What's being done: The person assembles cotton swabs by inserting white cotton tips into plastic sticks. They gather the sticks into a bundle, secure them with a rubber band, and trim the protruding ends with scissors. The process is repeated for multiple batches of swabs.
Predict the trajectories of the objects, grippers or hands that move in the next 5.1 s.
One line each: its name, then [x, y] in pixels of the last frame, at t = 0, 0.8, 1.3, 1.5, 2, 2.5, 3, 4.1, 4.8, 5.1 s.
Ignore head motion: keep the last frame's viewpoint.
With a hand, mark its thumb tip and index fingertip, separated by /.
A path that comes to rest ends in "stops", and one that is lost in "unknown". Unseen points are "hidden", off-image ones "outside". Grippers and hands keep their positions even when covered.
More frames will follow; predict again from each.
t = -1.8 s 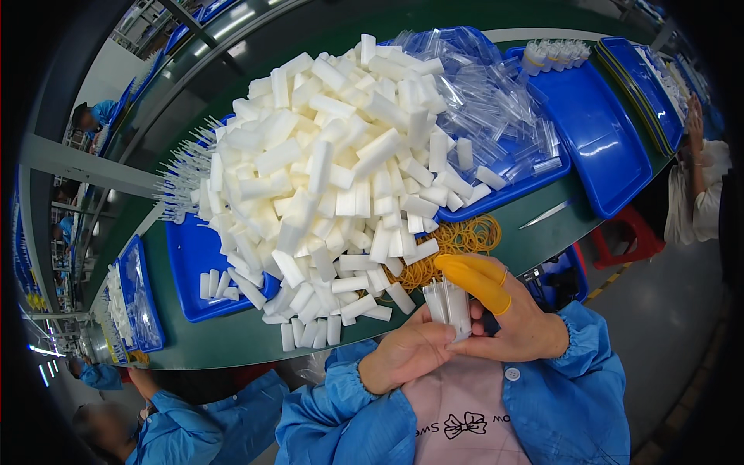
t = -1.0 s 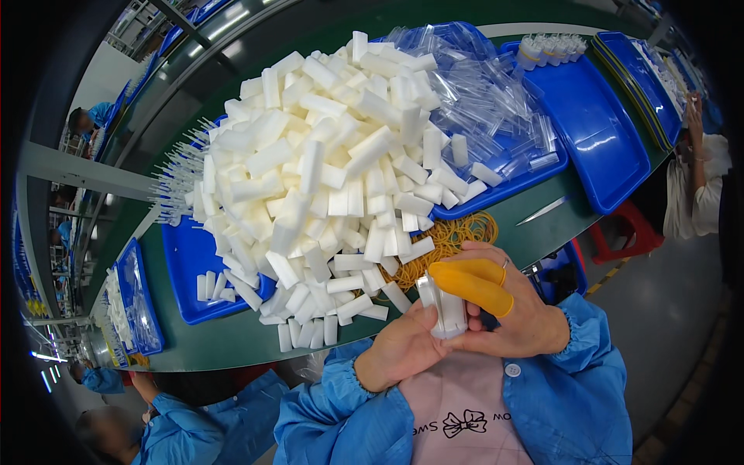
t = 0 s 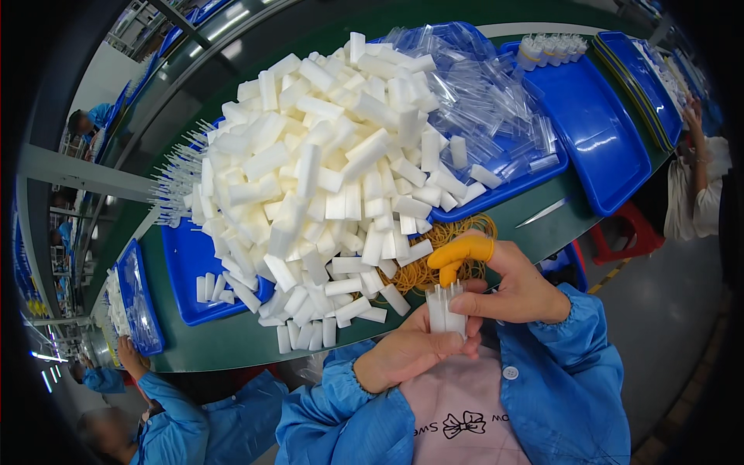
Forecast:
bundle of white swabs: [446, 312] [452, 316] [444, 313] [438, 315] [454, 321] [513, 228] stops
single white swab with clear stick: hidden [475, 266] [483, 250] [520, 265] [517, 312] [545, 271] [542, 291] [531, 318] [549, 248] [533, 247]
left hand: [455, 340]/[479, 288] [472, 347]/[485, 294] [465, 353]/[468, 287] [461, 361]/[464, 283] [473, 362]/[473, 283] [481, 323]/[452, 240] [497, 335]/[498, 304] [507, 327]/[504, 329] [487, 294]/[490, 263] [503, 271]/[503, 205]
right hand: [455, 305]/[441, 264] [485, 243]/[468, 199] [499, 218]/[481, 185] [512, 233]/[496, 192] [481, 316]/[478, 293] [530, 242]/[534, 230] [553, 253]/[557, 228] [536, 336]/[557, 316] [563, 251]/[566, 237] [549, 253]/[557, 237]

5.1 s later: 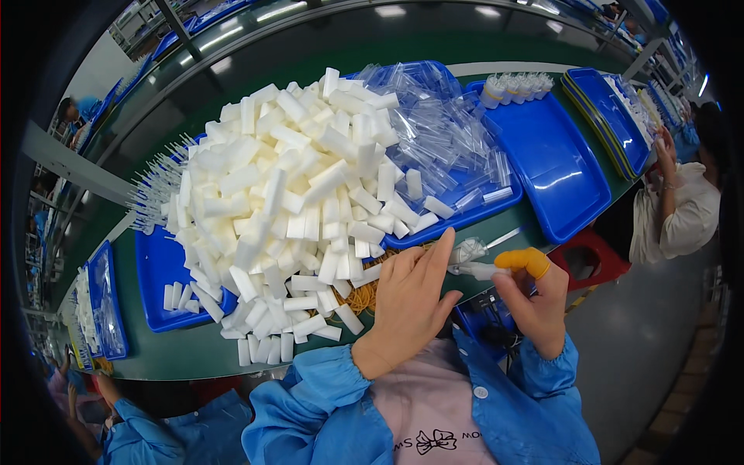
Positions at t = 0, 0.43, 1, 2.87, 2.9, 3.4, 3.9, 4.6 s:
bundle of white swabs: [467, 253] [470, 257] [498, 262] [452, 317] [451, 316] [452, 312] [462, 315] [454, 325]
single white swab with clear stick: [481, 271] [470, 271] [511, 266] hidden hidden hidden hidden hidden
left hand: [454, 295]/[452, 232] [457, 284]/[463, 220] [480, 294]/[482, 241] [425, 357]/[427, 344] [425, 356]/[427, 344] [428, 350]/[431, 338] [421, 359]/[430, 348] [429, 375]/[419, 348]
right hand: [498, 277]/[505, 262] [473, 281]/[480, 263] [519, 254]/[520, 235] [486, 214]/[476, 160] [484, 213]/[474, 159] [472, 224]/[453, 174] [495, 280]/[463, 248] [475, 330]/[460, 305]

